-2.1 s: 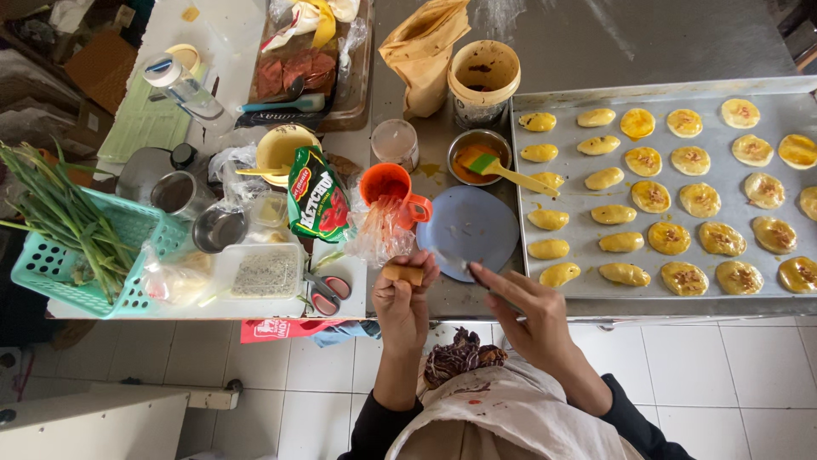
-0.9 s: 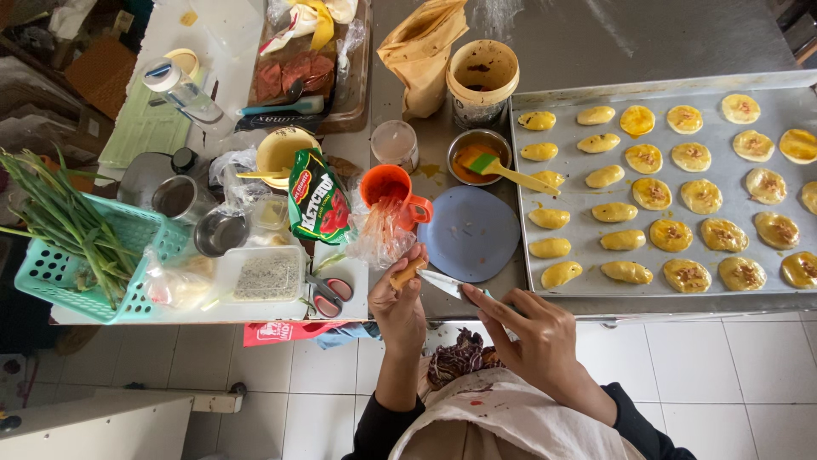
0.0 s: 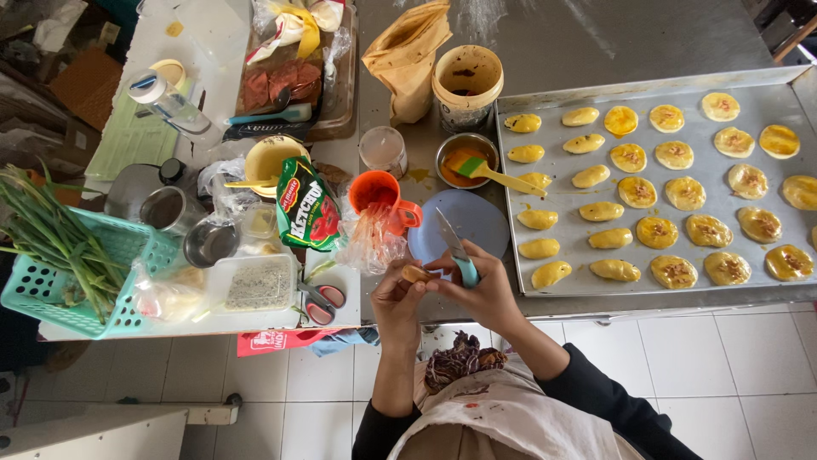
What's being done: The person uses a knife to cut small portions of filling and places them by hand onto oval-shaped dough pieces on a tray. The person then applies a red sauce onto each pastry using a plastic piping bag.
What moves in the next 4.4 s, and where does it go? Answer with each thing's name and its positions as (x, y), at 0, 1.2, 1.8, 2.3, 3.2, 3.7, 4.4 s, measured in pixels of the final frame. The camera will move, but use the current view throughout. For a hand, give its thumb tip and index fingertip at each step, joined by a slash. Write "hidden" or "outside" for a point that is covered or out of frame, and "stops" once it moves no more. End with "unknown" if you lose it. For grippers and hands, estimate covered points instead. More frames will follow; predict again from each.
small knife with light blue handle: (460, 253) (463, 237) (433, 293) stops
left hand: (425, 283)/(417, 270) (415, 277)/(422, 270) (409, 284)/(402, 279) (408, 285)/(403, 279) (410, 284)/(398, 277) (415, 288)/(407, 276) (415, 289)/(408, 275)
right hand: (429, 286)/(428, 267) (455, 245)/(460, 239) (446, 311)/(437, 283) (441, 321)/(429, 286) (443, 315)/(434, 284) stops

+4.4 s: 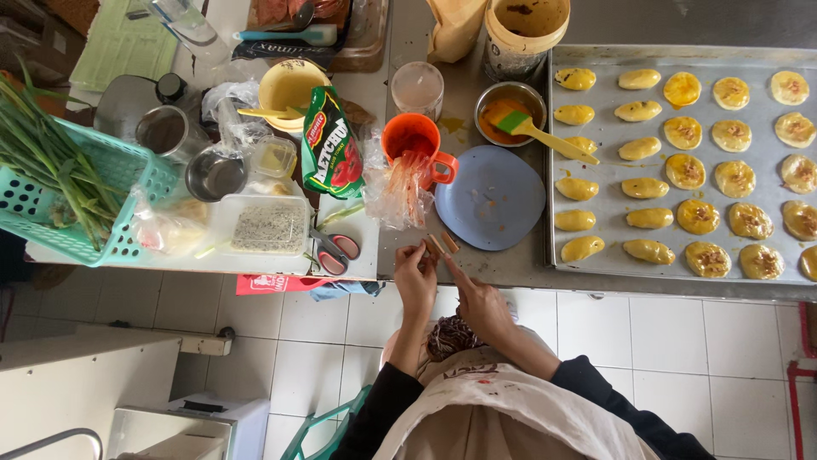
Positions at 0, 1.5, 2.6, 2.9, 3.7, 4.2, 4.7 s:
right hand: (463, 291)/(452, 252) (461, 284)/(453, 257) (466, 280)/(463, 258) (464, 276)/(463, 257) (451, 281)/(450, 253) stops

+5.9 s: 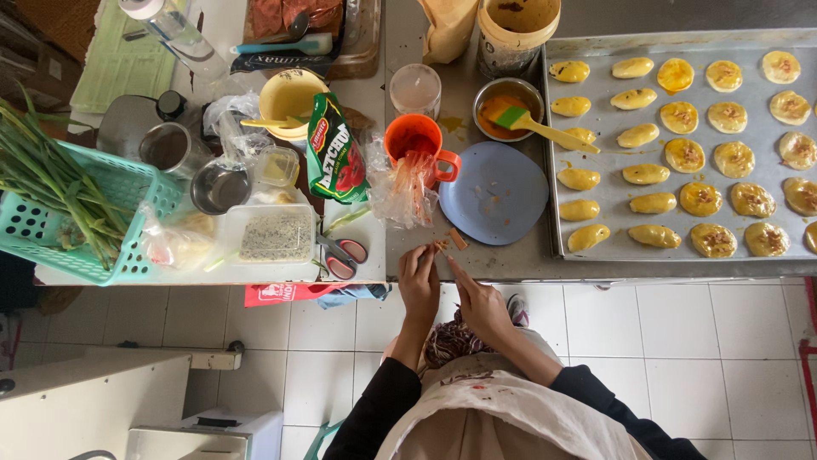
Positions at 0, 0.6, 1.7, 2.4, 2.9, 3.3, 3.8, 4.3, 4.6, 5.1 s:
small knife with light blue handle: (451, 262) (449, 262) (449, 262) (447, 264) (446, 264) (446, 266) (445, 268) (472, 266) (468, 267) (515, 174)
right hand: (458, 285)/(451, 255) (457, 288)/(450, 258) (459, 287)/(451, 257) (456, 291)/(448, 260) (456, 292)/(447, 261) (455, 291)/(448, 262) (453, 293)/(447, 264) (479, 279)/(467, 253) (484, 282)/(460, 262) (518, 202)/(511, 183)

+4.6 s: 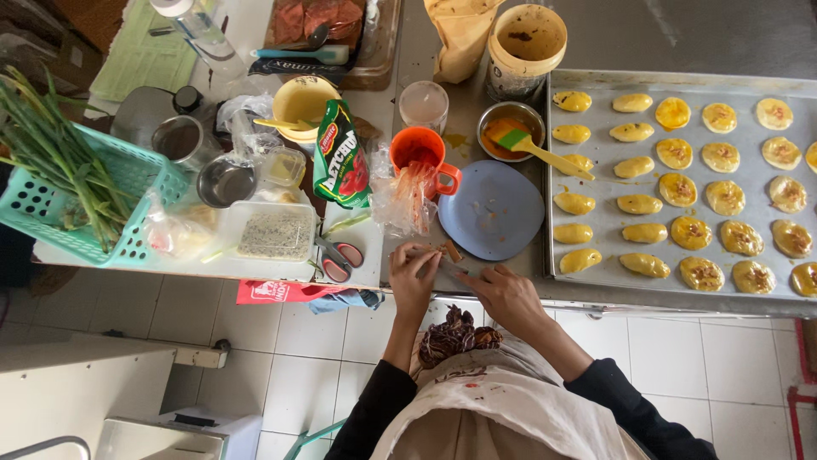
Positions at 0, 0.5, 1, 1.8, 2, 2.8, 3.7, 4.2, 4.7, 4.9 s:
small knife with light blue handle: (465, 277) (514, 192) (508, 193) (509, 202) stops
piece of sausage filling: (426, 257) (438, 256) (438, 256) (438, 256) (438, 256) (442, 261) (429, 258) (475, 260) stops
thin sausage strip: (452, 252) (452, 252) (452, 252) (452, 252) (456, 252) (480, 208) stops
left hand: (436, 257)/(433, 252) (422, 256)/(425, 246) (431, 263)/(431, 247) (429, 260)/(428, 247) (428, 261)/(429, 247) (449, 268)/(438, 242) (426, 268)/(425, 245) (424, 261)/(421, 246) (441, 271)/(436, 258) (437, 273)/(432, 263)
right hand: (479, 294)/(458, 273) (518, 219)/(512, 201) (506, 232)/(507, 220) (490, 265)/(483, 256) (477, 265)/(473, 258) (472, 262)/(475, 252) (442, 275)/(435, 253) (512, 234)/(509, 230) outside outside

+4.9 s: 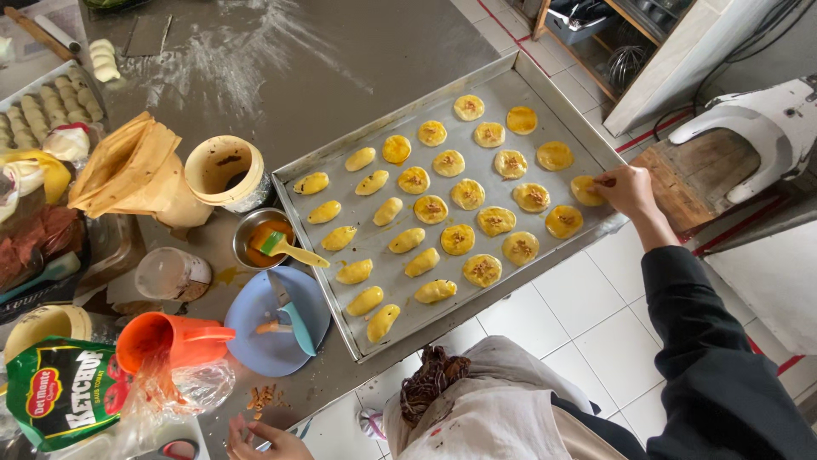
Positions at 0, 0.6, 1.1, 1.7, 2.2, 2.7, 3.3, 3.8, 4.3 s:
left hand: (251, 424)/(235, 422) (275, 425)/(259, 417) (253, 427)/(237, 416) (237, 414)/(229, 405) (254, 389)/(243, 384) (245, 417)/(233, 414) (253, 400)/(244, 389) (263, 400)/(249, 375) (215, 436)/(200, 425)
right hand: (591, 185)/(595, 174) (462, 219)/(459, 214) (270, 416)/(238, 409) (321, 354)/(317, 347) (579, 139)/(580, 133) (588, 143)/(594, 148) (330, 380)/(324, 359) (281, 397)/(275, 371) (265, 410)/(251, 402)

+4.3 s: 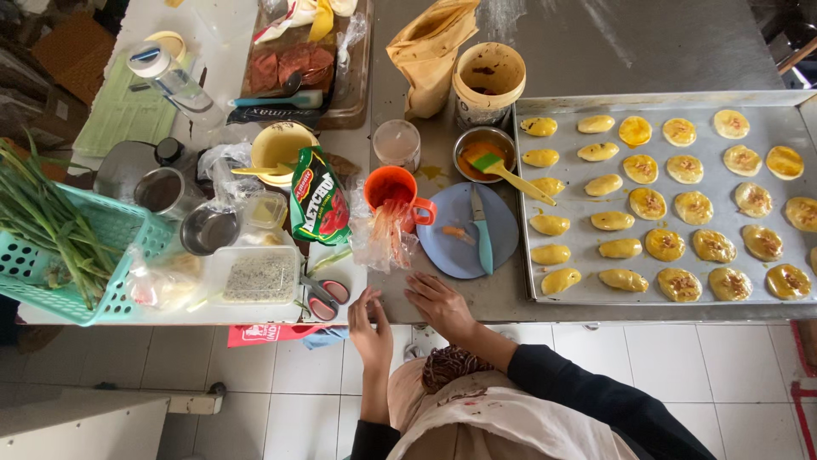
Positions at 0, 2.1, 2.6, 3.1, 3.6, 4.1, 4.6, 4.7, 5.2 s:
left hand: (375, 303)/(371, 287) (414, 288)/(409, 277) (395, 292)/(377, 286) (406, 288)/(388, 282) (421, 285)/(410, 280) (446, 291)/(446, 279) (382, 289)/(383, 274) (381, 287)/(381, 272) (393, 286)/(390, 271)
right hand: (415, 303)/(407, 291) (615, 198)/(611, 192) (795, 151)/(800, 149) (788, 154)/(793, 150) (807, 208)/(806, 206) (561, 300)/(548, 277) (439, 316)/(428, 291) (437, 312)/(429, 288) (615, 211)/(616, 200)

